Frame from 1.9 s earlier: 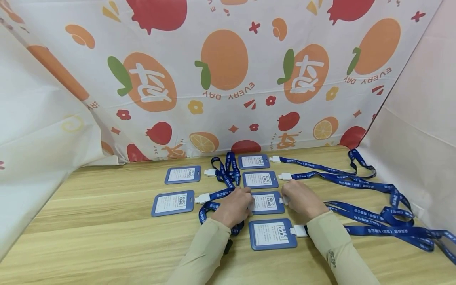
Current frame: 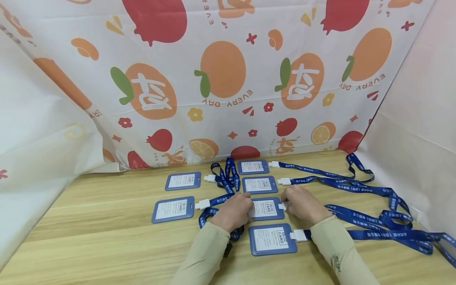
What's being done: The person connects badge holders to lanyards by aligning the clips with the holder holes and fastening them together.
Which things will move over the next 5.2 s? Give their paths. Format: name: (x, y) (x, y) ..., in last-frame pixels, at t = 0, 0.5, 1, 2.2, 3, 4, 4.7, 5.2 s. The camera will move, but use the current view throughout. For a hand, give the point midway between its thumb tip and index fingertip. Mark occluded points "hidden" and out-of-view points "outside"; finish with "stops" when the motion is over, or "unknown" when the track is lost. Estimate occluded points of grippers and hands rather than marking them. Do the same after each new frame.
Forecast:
left hand: (240, 219) (241, 218) (241, 218) (245, 200) (247, 196) (242, 192) (239, 188) (238, 187)
right hand: (273, 204) (273, 205) (273, 204) (269, 196) (270, 186) (268, 179) stops

